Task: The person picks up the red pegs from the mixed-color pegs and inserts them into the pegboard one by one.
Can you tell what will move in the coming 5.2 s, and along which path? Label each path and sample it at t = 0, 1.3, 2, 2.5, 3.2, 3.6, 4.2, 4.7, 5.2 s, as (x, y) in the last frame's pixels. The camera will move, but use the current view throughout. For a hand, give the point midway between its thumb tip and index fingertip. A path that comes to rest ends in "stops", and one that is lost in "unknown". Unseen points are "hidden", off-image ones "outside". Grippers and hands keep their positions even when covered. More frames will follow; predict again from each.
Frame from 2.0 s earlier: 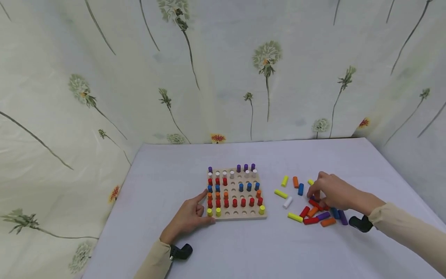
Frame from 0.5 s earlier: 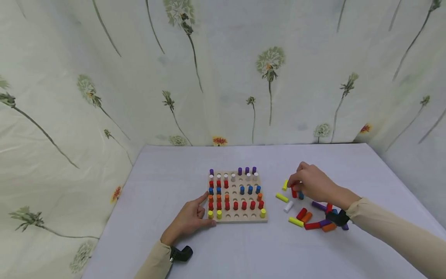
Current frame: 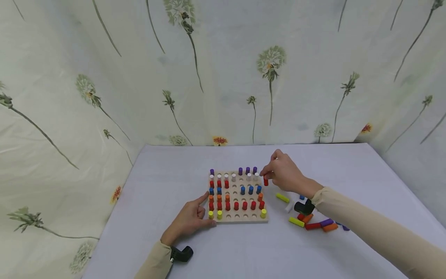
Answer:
red peg: (266, 180) (234, 183) stops
red peg: (301, 216) (301, 216) (301, 216) (301, 216) (301, 216) (301, 216) (304, 211) (302, 209) (297, 192)
right hand: (271, 174) (240, 177) (240, 181) (241, 181) (291, 204) (307, 215) (305, 213) (306, 210) (297, 199)

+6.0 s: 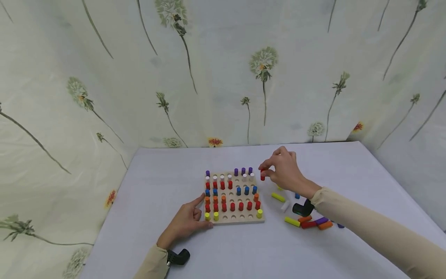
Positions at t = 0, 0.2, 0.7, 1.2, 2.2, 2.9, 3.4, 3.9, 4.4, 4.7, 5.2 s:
red peg: (263, 175) (256, 174) (242, 179) (237, 182) hidden hidden (238, 184) stops
right hand: (268, 169) (262, 168) (248, 172) (242, 174) (243, 181) (242, 181) (276, 180) (319, 190) (324, 200) (322, 202) (325, 206)

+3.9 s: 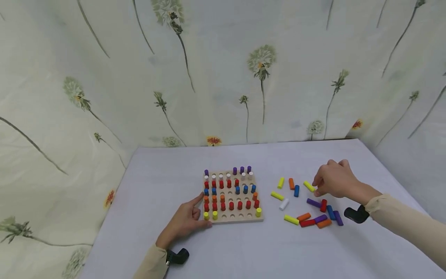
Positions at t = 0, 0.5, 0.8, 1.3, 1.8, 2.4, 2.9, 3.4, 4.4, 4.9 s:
red peg: (323, 205) (323, 208) (321, 208) (324, 204) (324, 206) (291, 179) (265, 176) (250, 177) (244, 182) (244, 182)
right hand: (317, 188) (323, 199) (321, 200) (324, 205) (325, 199) (299, 176) (272, 172) (257, 173) (251, 179) (249, 181)

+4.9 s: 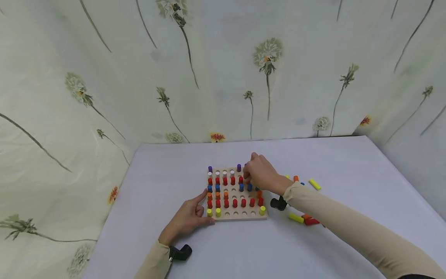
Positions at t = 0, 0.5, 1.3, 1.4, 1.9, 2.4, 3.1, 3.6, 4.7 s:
red peg: (311, 222) (311, 222) (311, 222) (311, 222) (309, 221) (308, 221) (305, 195) (295, 174) (261, 173)
right hand: (253, 179) (252, 179) (296, 196) (301, 201) (311, 221) (311, 223) (307, 189) (301, 170) (269, 167)

